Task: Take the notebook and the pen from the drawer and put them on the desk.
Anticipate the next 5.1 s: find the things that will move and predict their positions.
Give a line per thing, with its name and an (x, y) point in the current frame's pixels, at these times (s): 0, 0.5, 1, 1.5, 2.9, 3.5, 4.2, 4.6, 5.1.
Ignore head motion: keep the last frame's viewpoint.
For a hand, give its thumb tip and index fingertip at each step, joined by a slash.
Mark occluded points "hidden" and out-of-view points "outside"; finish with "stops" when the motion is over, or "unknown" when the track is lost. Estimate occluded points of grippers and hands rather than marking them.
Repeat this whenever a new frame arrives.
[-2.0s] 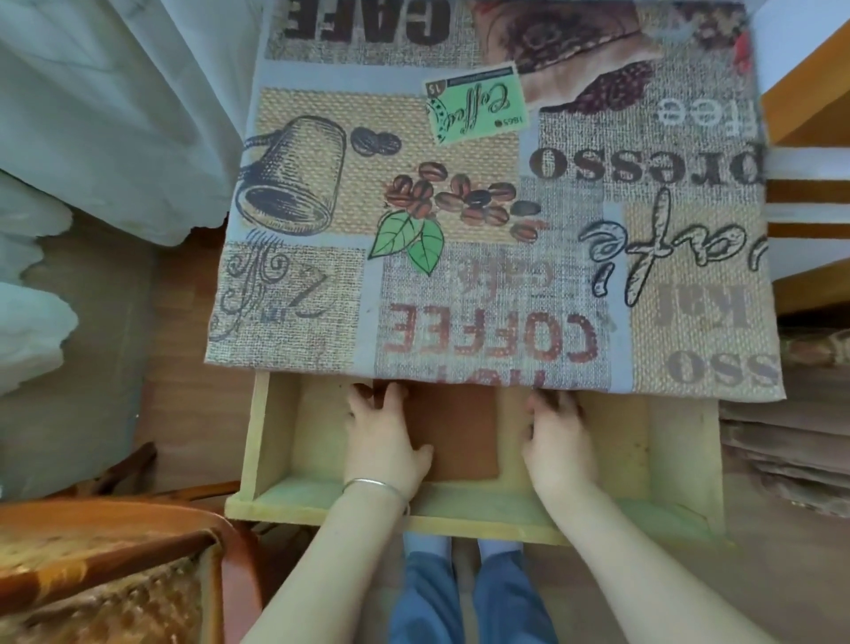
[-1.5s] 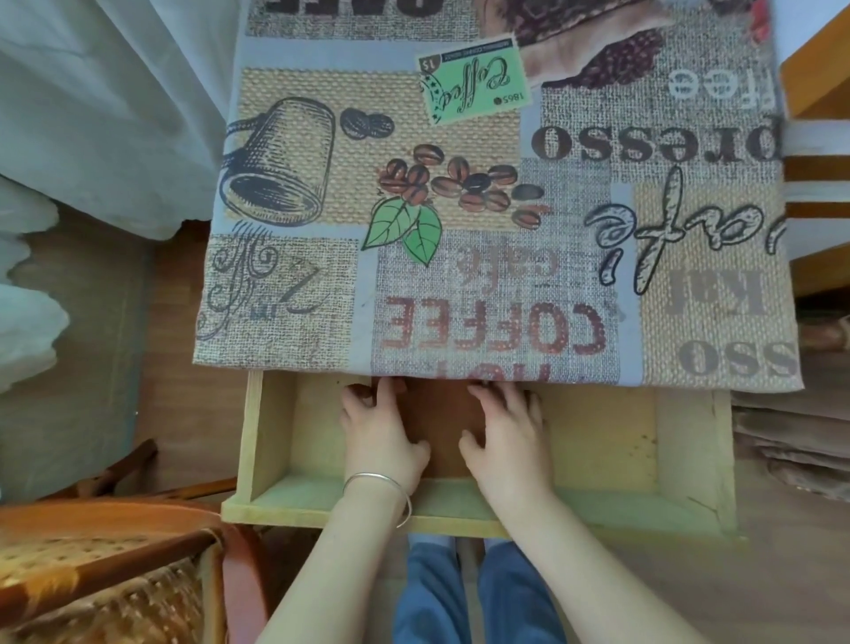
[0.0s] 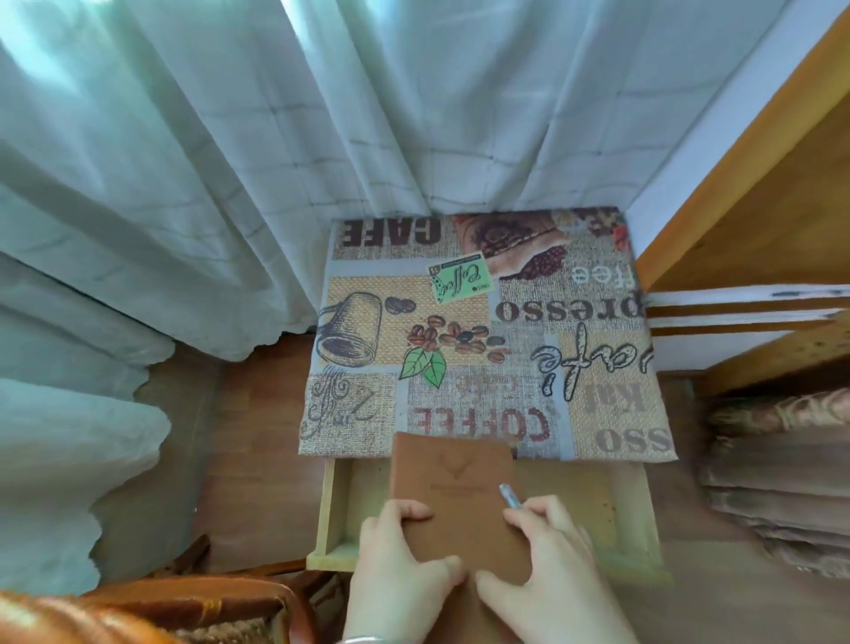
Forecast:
brown notebook: hidden hidden hidden (469, 354) (469, 354) (471, 350) (661, 388) hidden hidden
silver pen: hidden hidden hidden (486, 372) (486, 372) (492, 361) (701, 404) hidden hidden
light wooden drawer: (486, 515) (486, 515) (486, 515) (479, 515) hidden hidden hidden outside hidden

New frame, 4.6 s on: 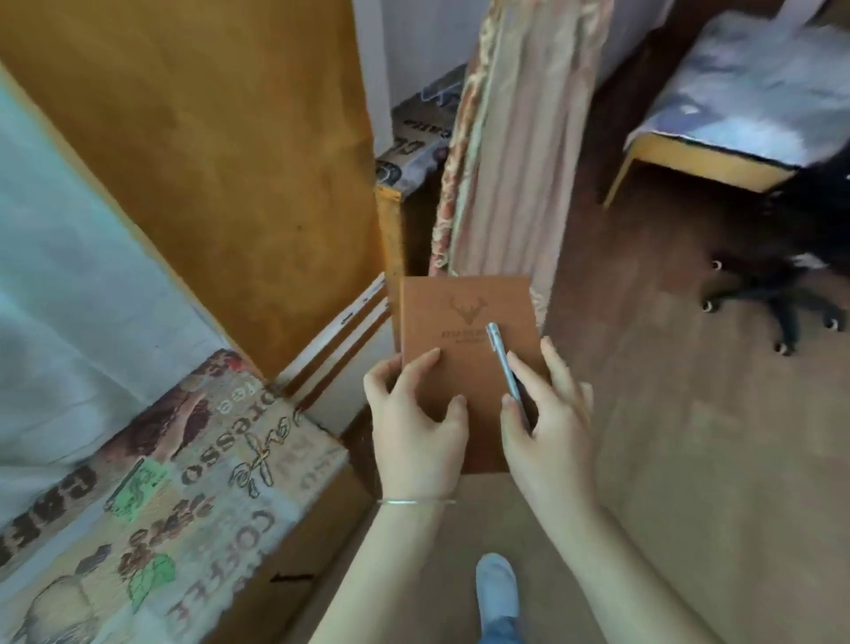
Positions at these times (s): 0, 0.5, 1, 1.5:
brown notebook: (471, 372) outside outside outside
silver pen: (507, 373) outside outside outside
left hand: (460, 394)/(443, 348) outside outside outside
right hand: (509, 397)/(508, 354) outside outside outside

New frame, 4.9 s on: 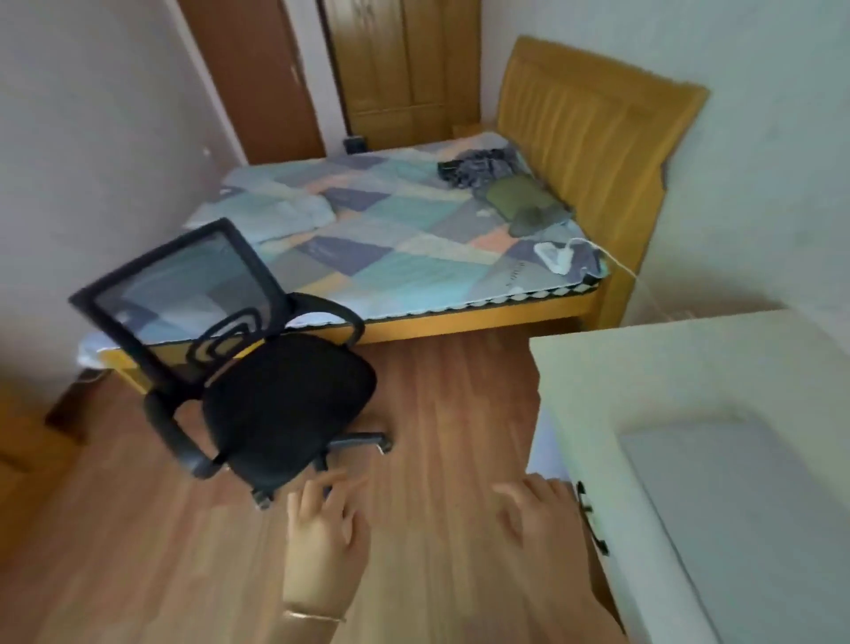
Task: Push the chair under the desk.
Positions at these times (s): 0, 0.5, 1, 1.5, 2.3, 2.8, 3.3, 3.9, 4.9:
black office chair: (252, 378) (252, 378) (252, 378) (252, 378) (252, 378) (249, 390) (260, 408) (287, 491) (453, 584)
left hand: (352, 511)/(363, 491) outside outside (72, 254)/(82, 245) (100, 242)/(111, 234) (106, 284)/(113, 280) (122, 300)/(128, 297) (128, 354)/(145, 354) (307, 464)/(333, 463)
right hand: (504, 538)/(496, 510) (77, 491)/(73, 471) (93, 350)/(98, 339) (113, 262)/(130, 256) (102, 276)/(117, 272) (77, 317)/(90, 315) (83, 337)/(88, 333) (84, 417)/(103, 411) (296, 581)/(322, 575)

